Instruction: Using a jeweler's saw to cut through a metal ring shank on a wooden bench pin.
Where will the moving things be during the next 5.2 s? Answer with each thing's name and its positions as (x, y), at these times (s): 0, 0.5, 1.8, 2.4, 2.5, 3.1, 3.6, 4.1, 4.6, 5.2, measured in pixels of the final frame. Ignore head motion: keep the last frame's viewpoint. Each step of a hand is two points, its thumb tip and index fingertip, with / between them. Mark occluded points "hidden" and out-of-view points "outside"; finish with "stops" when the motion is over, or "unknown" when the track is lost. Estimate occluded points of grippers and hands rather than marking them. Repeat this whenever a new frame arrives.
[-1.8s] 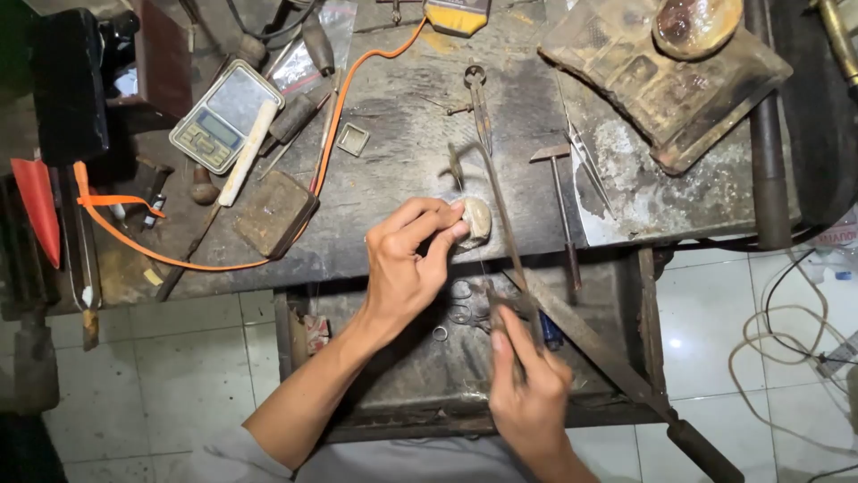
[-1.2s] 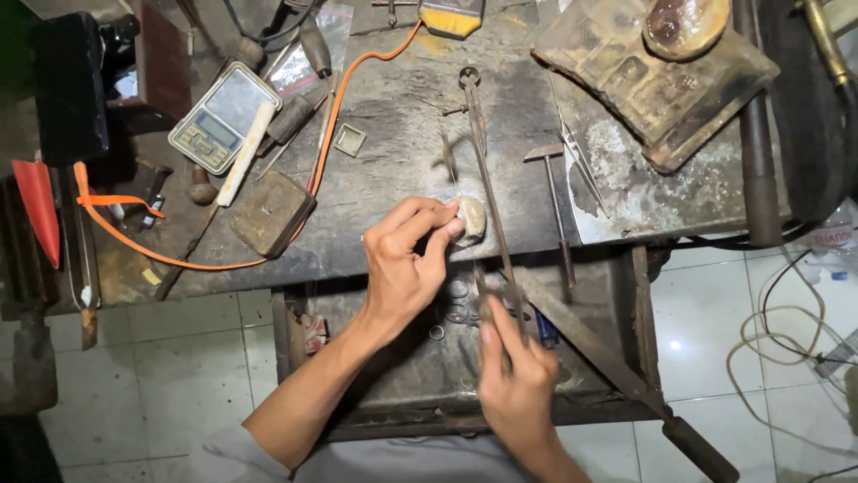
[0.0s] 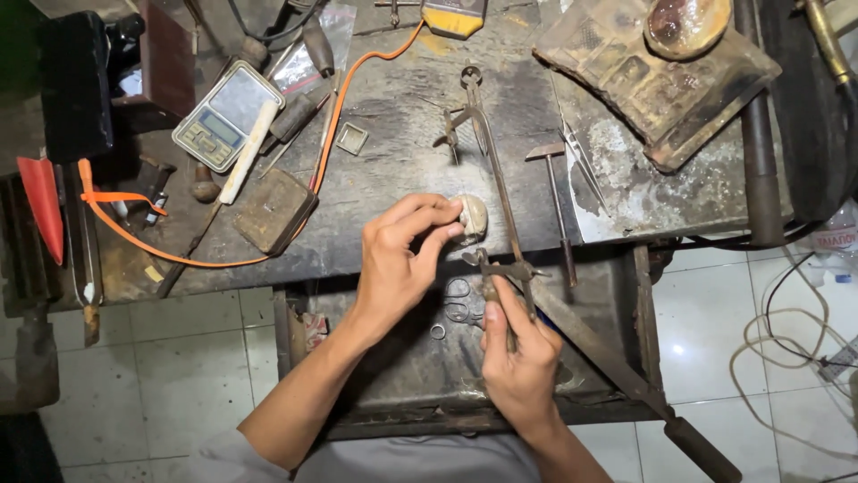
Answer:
jeweler's saw with wooden handle: (507, 212) (499, 207) (511, 244) (515, 227) (510, 219) (497, 211) (504, 246) (501, 229) (514, 229) (502, 209)
right hand: (492, 308)/(494, 278) (488, 303)/(490, 273) (497, 341)/(503, 311) (495, 326)/(501, 295) (494, 319)/(498, 287) (489, 308)/(493, 277) (493, 339)/(500, 308) (491, 326)/(497, 294) (492, 326)/(498, 295) (487, 302)/(491, 269)

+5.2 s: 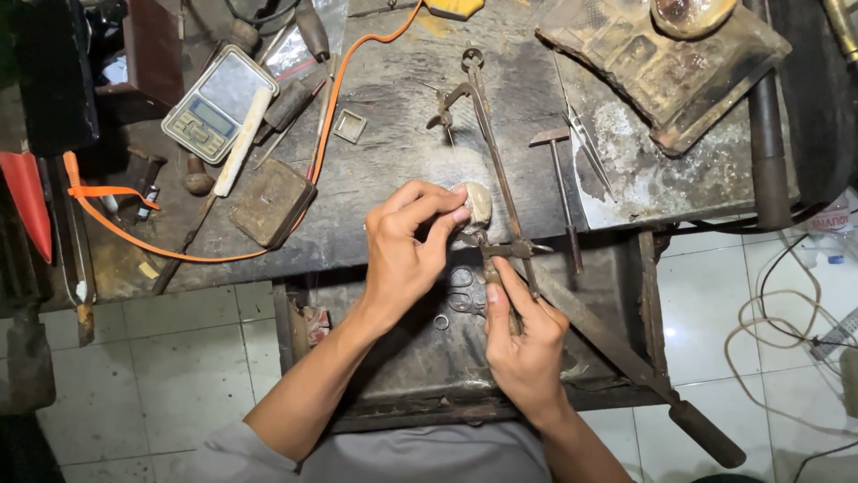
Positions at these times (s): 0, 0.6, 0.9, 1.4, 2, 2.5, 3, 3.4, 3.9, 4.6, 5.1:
jeweler's saw with wooden handle: (507, 196) (504, 203) (505, 193) (507, 229) (502, 210) (521, 246) (600, 150) (580, 126) (596, 135) (612, 139) (614, 140)
silver ring: (465, 203) (464, 202) (465, 202) (464, 201) (465, 201) (463, 198) (465, 224) (457, 224) (469, 233) (442, 220) (410, 214)
left hand: (463, 208)/(466, 201) (463, 204)/(466, 198) (462, 203)/(467, 199) (460, 204)/(462, 202) (464, 204)/(463, 204) (459, 202)/(461, 202) (460, 234)/(462, 209) (447, 236)/(441, 194) (466, 239)/(470, 218) (450, 229)/(438, 219) (427, 222)/(411, 212)
right hand: (493, 291)/(496, 258) (489, 300)/(495, 267) (488, 287)/(494, 253) (490, 328)/(494, 296) (484, 306)/(490, 274) (492, 334)/(497, 309) (501, 252)/(521, 200) (472, 237)/(496, 183) (485, 234)/(514, 179) (487, 234)/(530, 177) (489, 233)/(530, 174)

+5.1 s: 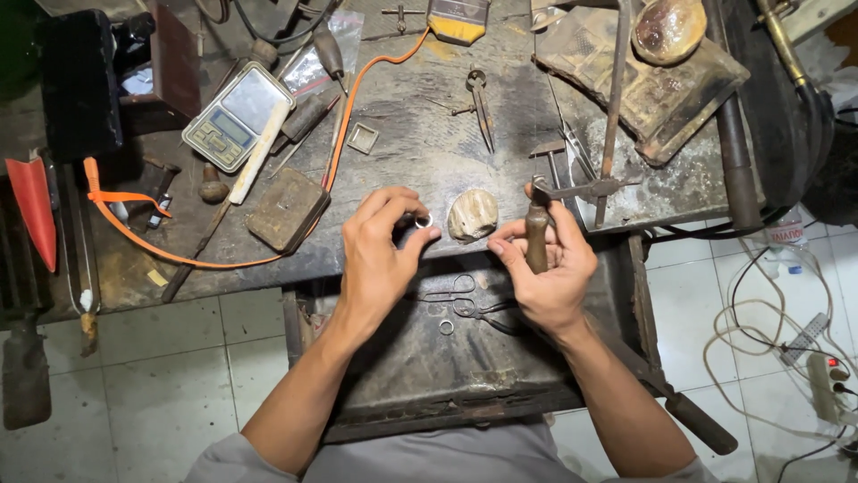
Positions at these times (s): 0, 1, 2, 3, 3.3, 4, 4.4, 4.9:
jeweler's saw with wooden handle: (609, 150) (565, 153) (449, 195) (480, 175) (523, 189) (501, 213) (503, 208) (505, 206)
silver ring: (422, 220) (423, 222) (423, 222) (423, 222) (423, 222) (478, 211) stops
white wax stick: (259, 154) (266, 138) (399, 241) (270, 177) stops
left hand: (438, 228)/(424, 218) (266, 165)/(250, 150) (402, 236)/(412, 222) (260, 183)/(261, 155) (418, 246)/(418, 214) (479, 215)/(476, 205) stops
right hand: (496, 237)/(534, 182) (484, 247)/(505, 213) (453, 274)/(459, 243) (470, 255)/(483, 226) (497, 282)/(531, 235) (511, 313)/(503, 311) (501, 301)/(500, 273) (501, 296)/(499, 271)

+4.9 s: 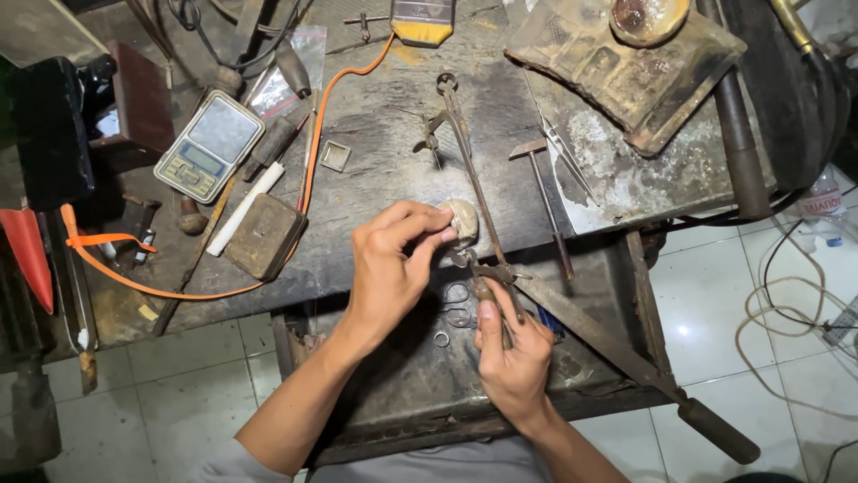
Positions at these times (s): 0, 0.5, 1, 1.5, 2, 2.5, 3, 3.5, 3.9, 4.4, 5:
jeweler's saw with wooden handle: (485, 212) (501, 248) (498, 225) (494, 221) (504, 245) (512, 218) (492, 202) (504, 243) (504, 242) (493, 215) (501, 211)
right hand: (487, 307)/(485, 280) (500, 347)/(500, 319) (495, 316)/(488, 286) (492, 314)/(485, 283) (505, 343)/(501, 309) (502, 318)/(501, 286) (486, 299)/(485, 267) (492, 343)/(496, 309) (498, 346)/(498, 313) (491, 312)/(489, 280) (497, 313)/(492, 279)

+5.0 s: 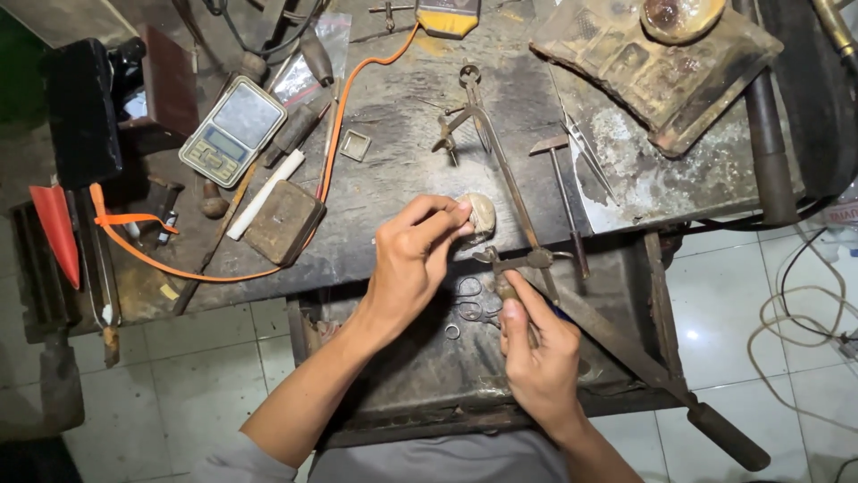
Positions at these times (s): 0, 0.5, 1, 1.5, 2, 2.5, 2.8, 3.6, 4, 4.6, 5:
jeweler's saw with wooden handle: (519, 207) (519, 230) (513, 206) (521, 243) (515, 212) (514, 235) (509, 211) (513, 237) (525, 216) (515, 227) (515, 240)
right hand: (511, 308)/(507, 274) (512, 330)/(512, 295) (506, 306)/(503, 273) (509, 342)/(510, 310) (509, 310)/(507, 277) (510, 331)/(510, 299) (502, 308)/(500, 274) (503, 338)/(505, 305) (514, 314)/(513, 281) (508, 322)/(507, 290) (509, 336)/(507, 304)

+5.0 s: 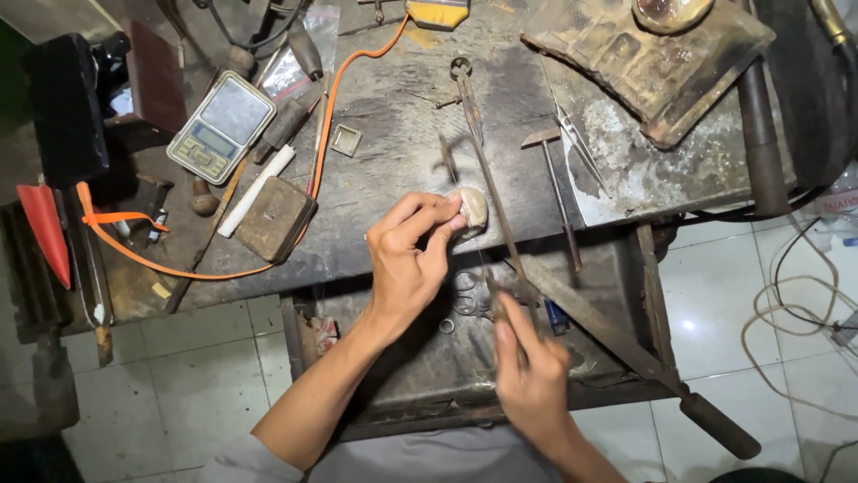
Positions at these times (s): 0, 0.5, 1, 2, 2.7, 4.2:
jeweler's saw with wooden handle: (507, 233) (508, 224) (501, 215) (503, 201) stops
right hand: (502, 330)/(500, 298) (502, 321)/(501, 290) (490, 311)/(492, 277) (501, 300)/(500, 265) stops

